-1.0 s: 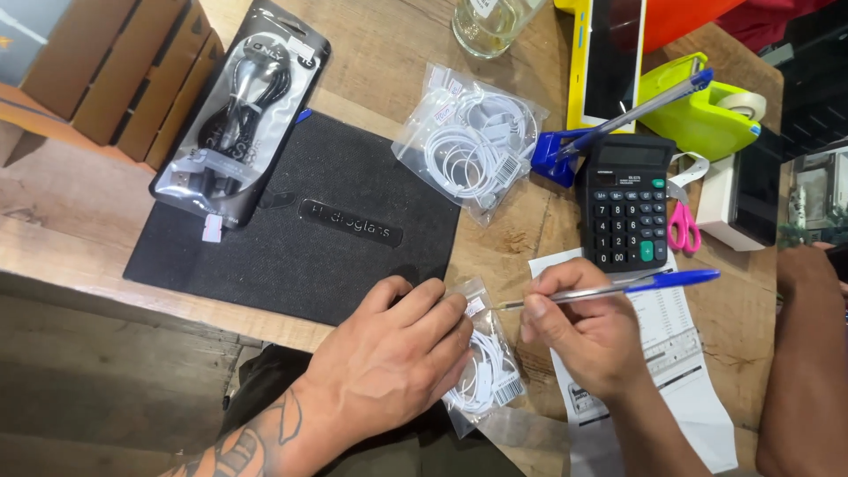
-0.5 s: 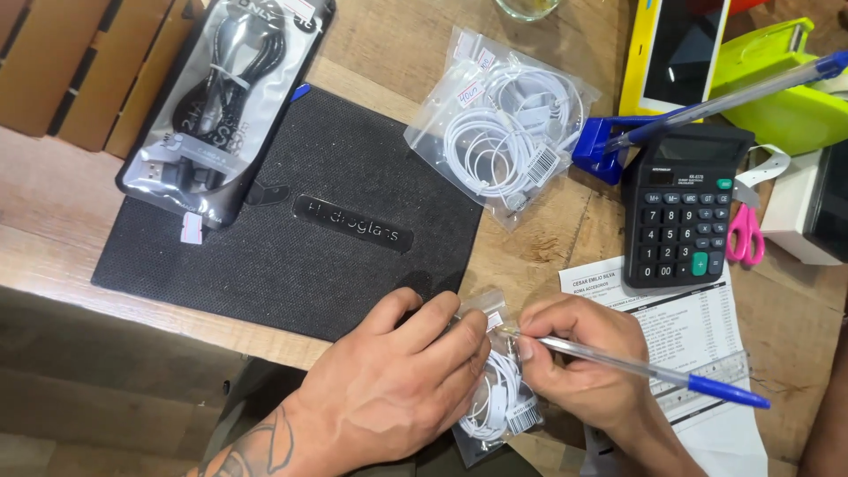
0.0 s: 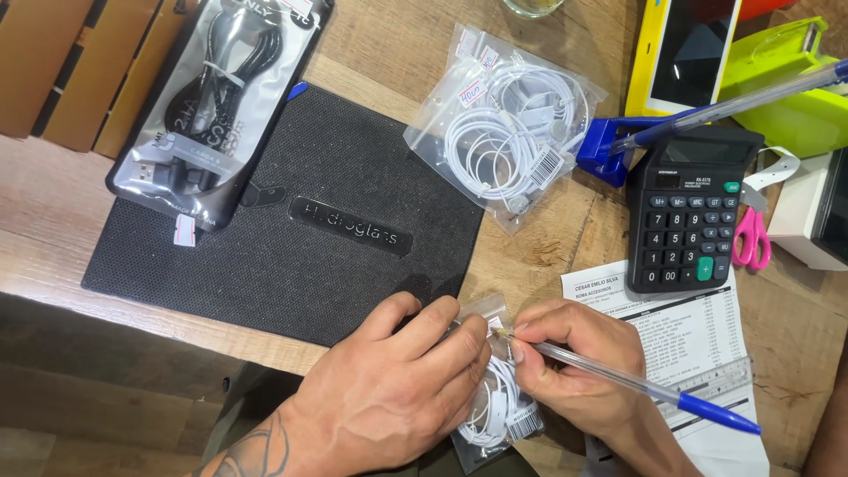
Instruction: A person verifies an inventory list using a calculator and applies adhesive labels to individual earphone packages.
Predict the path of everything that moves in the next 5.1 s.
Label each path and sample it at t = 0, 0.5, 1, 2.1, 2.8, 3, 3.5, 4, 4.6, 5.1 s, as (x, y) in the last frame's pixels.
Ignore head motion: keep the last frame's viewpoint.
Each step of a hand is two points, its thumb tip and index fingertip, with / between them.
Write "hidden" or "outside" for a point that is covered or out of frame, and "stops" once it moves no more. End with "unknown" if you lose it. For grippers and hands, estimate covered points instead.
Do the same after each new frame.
clear ballpoint pen with blue cap: (627, 380) (633, 380) (636, 379) (635, 386) (635, 387) (635, 387) (635, 387) (669, 383) (788, 375) (693, 354)
right hand: (514, 343)/(523, 337) (518, 341)/(526, 337) (517, 340)/(527, 337) (517, 339)/(528, 335) (520, 337)/(529, 336) (518, 337)/(529, 336) (517, 339)/(527, 336) (536, 345)/(545, 338) (668, 308)/(672, 310) (600, 300)/(602, 295)

